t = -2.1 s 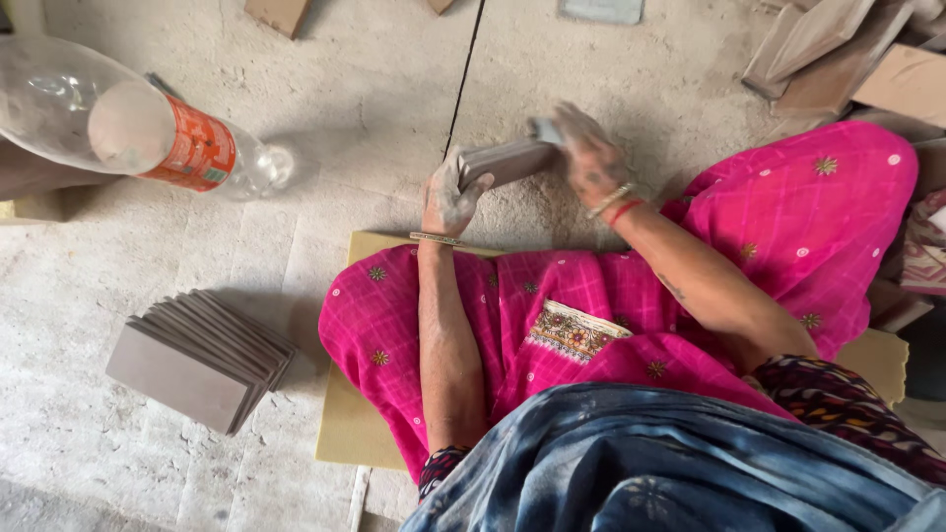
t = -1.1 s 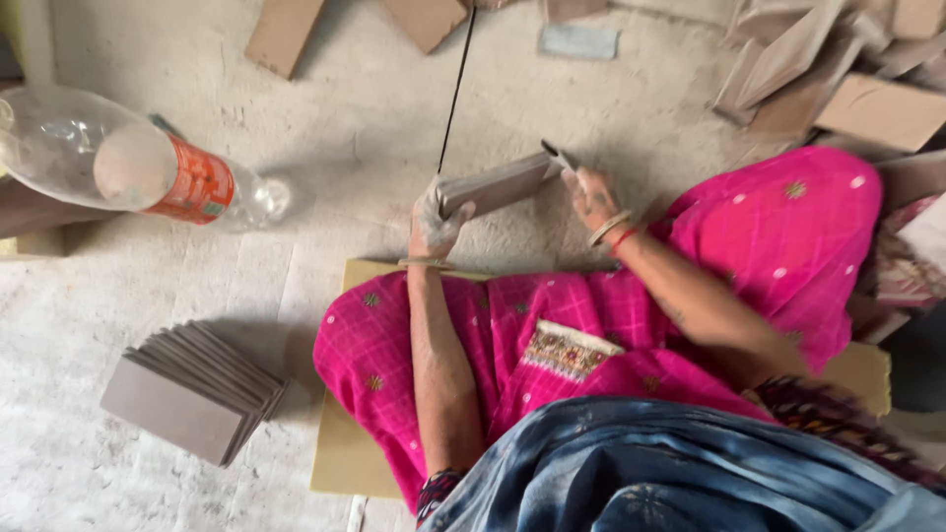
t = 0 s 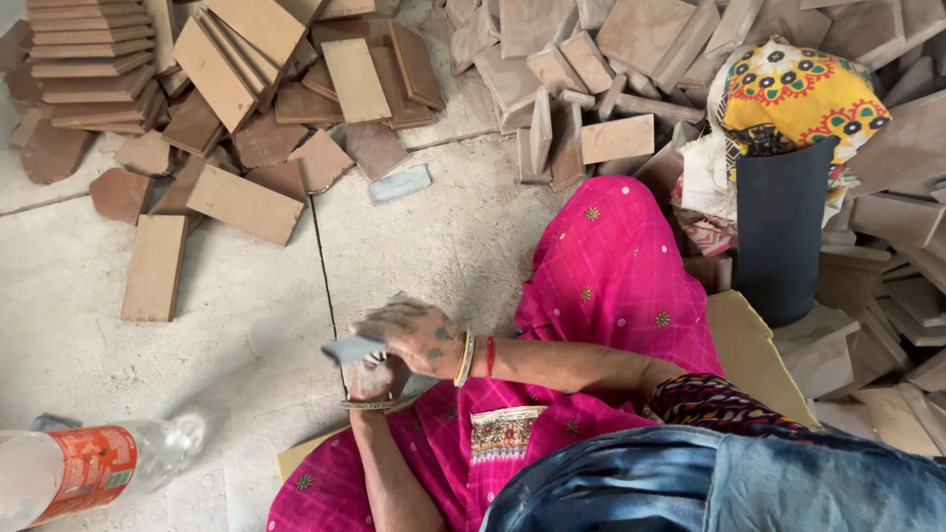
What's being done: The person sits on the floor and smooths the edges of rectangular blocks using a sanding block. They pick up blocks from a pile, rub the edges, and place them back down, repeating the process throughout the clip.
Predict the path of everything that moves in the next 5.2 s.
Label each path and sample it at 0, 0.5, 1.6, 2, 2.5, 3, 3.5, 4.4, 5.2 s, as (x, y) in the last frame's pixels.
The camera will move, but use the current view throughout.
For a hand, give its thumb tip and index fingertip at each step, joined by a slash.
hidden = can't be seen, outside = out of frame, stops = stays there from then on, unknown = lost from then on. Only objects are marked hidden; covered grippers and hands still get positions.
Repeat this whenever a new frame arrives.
grey-brown rectangular tile: (375, 359) (402, 327) (389, 313) (392, 312) (364, 332) (376, 328) (366, 349) (383, 319) (386, 315)
light grey sanding block: (356, 347) (423, 284) (385, 306) (389, 304) (466, 256) (423, 300) (360, 344) (379, 312) (343, 346)
left hand: (401, 351)/(401, 339) (411, 345)/(410, 323) (419, 319)/(403, 301) (414, 318)/(398, 306) (363, 324)/(347, 310) (369, 345)/(347, 325) (376, 354)/(362, 330) (313, 343)/(353, 309) (307, 347)/(338, 298)
right hand: (386, 341)/(355, 321) (441, 309)/(425, 300) (401, 302)/(406, 294) (395, 304)/(412, 295) (462, 267)/(475, 257) (424, 305)/(436, 295) (375, 325)/(381, 327) (388, 334)/(385, 285) (364, 369)/(352, 313)

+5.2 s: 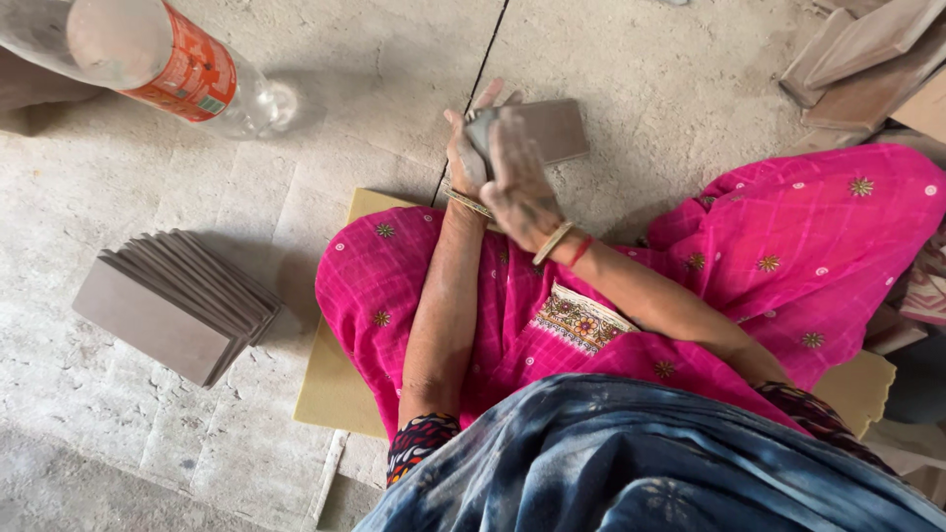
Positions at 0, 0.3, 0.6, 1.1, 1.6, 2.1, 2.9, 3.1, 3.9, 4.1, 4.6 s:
grey-brown rectangular tile: (532, 136) (530, 135) (529, 135) (529, 132) (530, 132) (516, 137) (516, 141) (511, 139) (363, 190) (271, 275) (183, 329)
light grey sanding block: (485, 137) (472, 144) (471, 135) (478, 125) (507, 135) (535, 144) (538, 168) (523, 177) (544, 153) (535, 150) (535, 150)
left hand: (442, 111)/(499, 83) (442, 116)/(497, 85) (443, 117)/(490, 92) (443, 108)/(493, 90) (449, 108)/(484, 85) (445, 110)/(495, 98) (463, 107)/(497, 102) (477, 113)/(498, 106) (293, 288)/(295, 234) (246, 376)/(235, 330) (145, 389)/(131, 360)
right hand: (495, 177)/(509, 109) (479, 176)/(482, 99) (472, 143)/(482, 77) (463, 111)/(472, 83) (458, 122)/(469, 77) (500, 116)/(507, 79) (530, 126)/(544, 77) (519, 128)/(529, 80) (538, 150)/(561, 90) (534, 147)/(555, 88) (543, 144)/(555, 101)

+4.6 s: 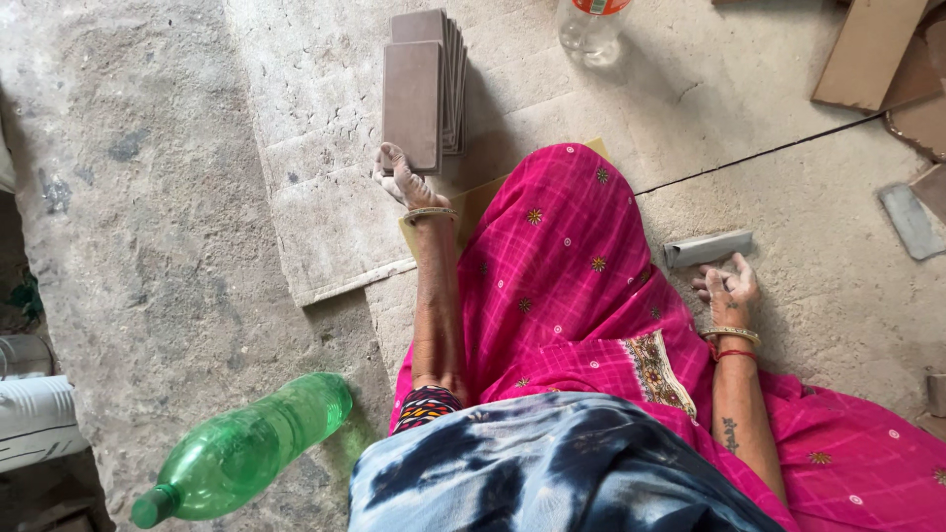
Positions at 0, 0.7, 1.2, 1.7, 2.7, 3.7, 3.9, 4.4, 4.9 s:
grey-brown rectangular tile: (412, 106) (418, 64) (418, 57) (418, 64) stops
light grey sanding block: (708, 248) (708, 248) (708, 248) (703, 252) (751, 255) (720, 254) (722, 262) (788, 259) (723, 236)
left hand: (368, 109)/(361, 90) (449, 80)/(373, 41) (475, 93)/(393, 41) (488, 66)/outside (728, 266)/(744, 239) (713, 215)/(704, 219) (721, 219)/(710, 223) (773, 165)/(764, 141) (893, 123)/(865, 42)
right hand: (707, 258)/(739, 243) (707, 256)/(732, 244) (708, 250)/(731, 241) (693, 247)/(735, 227) (735, 248)/(806, 224) (698, 258)/(710, 245) (713, 266)/(720, 257) (769, 265)/(778, 258) (712, 255)/(713, 249)

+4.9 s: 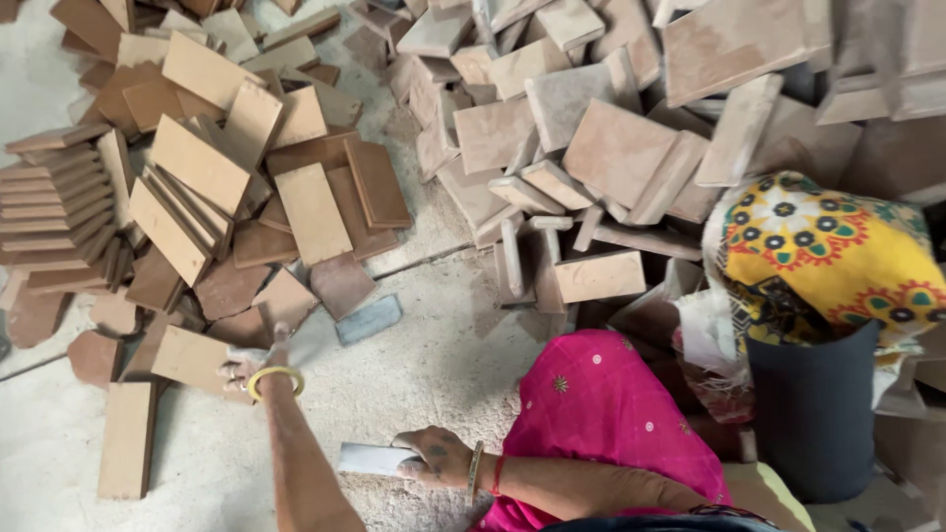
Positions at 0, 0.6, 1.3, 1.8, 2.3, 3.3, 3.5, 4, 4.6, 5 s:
light grey sanding block: (378, 460) (397, 444) (424, 433) (419, 416) (416, 422) (425, 430) (432, 473) (428, 433) (420, 431) (400, 451)
tan and dark brown rectangular tile: (207, 365) (225, 360) (366, 434) (374, 405) (378, 405) (356, 475) (356, 475) (355, 472) (348, 474) (350, 491)
left hand: (286, 314)/(209, 346) (277, 364)/(226, 373) (400, 472)/(374, 462) (390, 415)/(371, 423) (389, 415)/(392, 404) (431, 445)/(375, 431) (424, 469)/(408, 452) (370, 465)/(330, 470) (360, 463)/(321, 460) (338, 475)/(340, 473)
right hand: (398, 468)/(396, 453) (404, 457)/(405, 444) (424, 440)/(421, 422) (413, 424)/(411, 408) (419, 422)/(417, 416) (430, 437)/(429, 428) (439, 482)/(432, 466) (434, 440)/(429, 423) (426, 441)/(419, 422) (417, 427)/(415, 411)

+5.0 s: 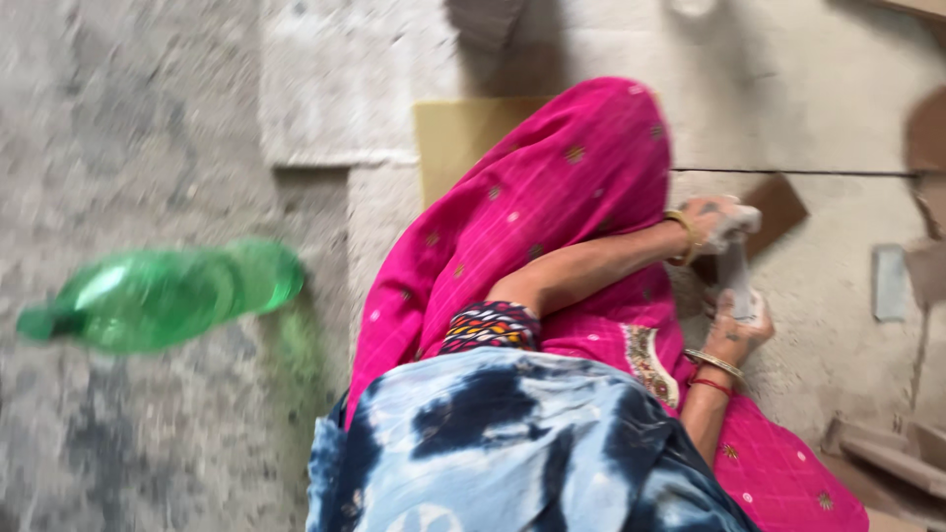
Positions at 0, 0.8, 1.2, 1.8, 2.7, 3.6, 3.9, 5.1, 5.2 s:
light grey sanding block: (735, 273) (740, 292) (715, 294) (689, 287) (727, 272) (721, 249) (748, 226) (763, 263) (750, 270)
left hand: (774, 228)/(771, 228) (721, 265)/(771, 239) (719, 272)/(727, 250) (662, 233)/(701, 196) (651, 270)/(724, 227) (651, 252)/(720, 205) (652, 246)/(731, 201) (666, 245)/(728, 217) (662, 248)/(722, 218)
right hand: (728, 284)/(737, 283) (737, 287)/(744, 285) (717, 301)/(730, 291) (672, 306)/(681, 292) (695, 275)/(725, 253) (700, 272)/(715, 235) (711, 240)/(742, 214) (722, 262)/(768, 246) (719, 265)/(763, 247)

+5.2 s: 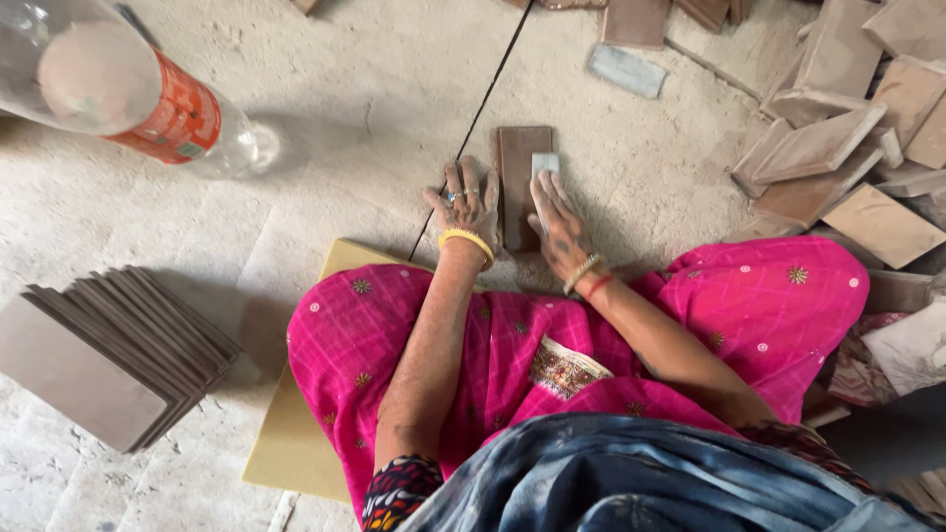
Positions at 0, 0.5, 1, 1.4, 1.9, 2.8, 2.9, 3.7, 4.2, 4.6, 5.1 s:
light grey sanding block: (547, 177) (523, 222) (511, 217) (502, 147) (514, 156) (504, 147) (540, 129) (551, 161) (509, 175) (500, 172) (524, 151)
left hand: (493, 225)/(490, 163) (461, 172)/(457, 149) (455, 162)/(451, 130) (498, 240)/(487, 227) (518, 266)/(514, 259) (511, 262)/(503, 253) (514, 262)/(506, 250) (514, 258)/(505, 244) (470, 169)/(465, 154) (460, 159)/(459, 131) (507, 163)/(491, 142)
right hand: (530, 199)/(530, 158) (517, 234)/(504, 201) (515, 245)/(485, 217) (493, 194)/(481, 154) (505, 189)/(503, 146) (505, 199)/(497, 154) (526, 176)/(526, 136) (535, 193)/(546, 150) (505, 225)/(493, 174) (509, 226)/(494, 186) (513, 207)/(516, 166)

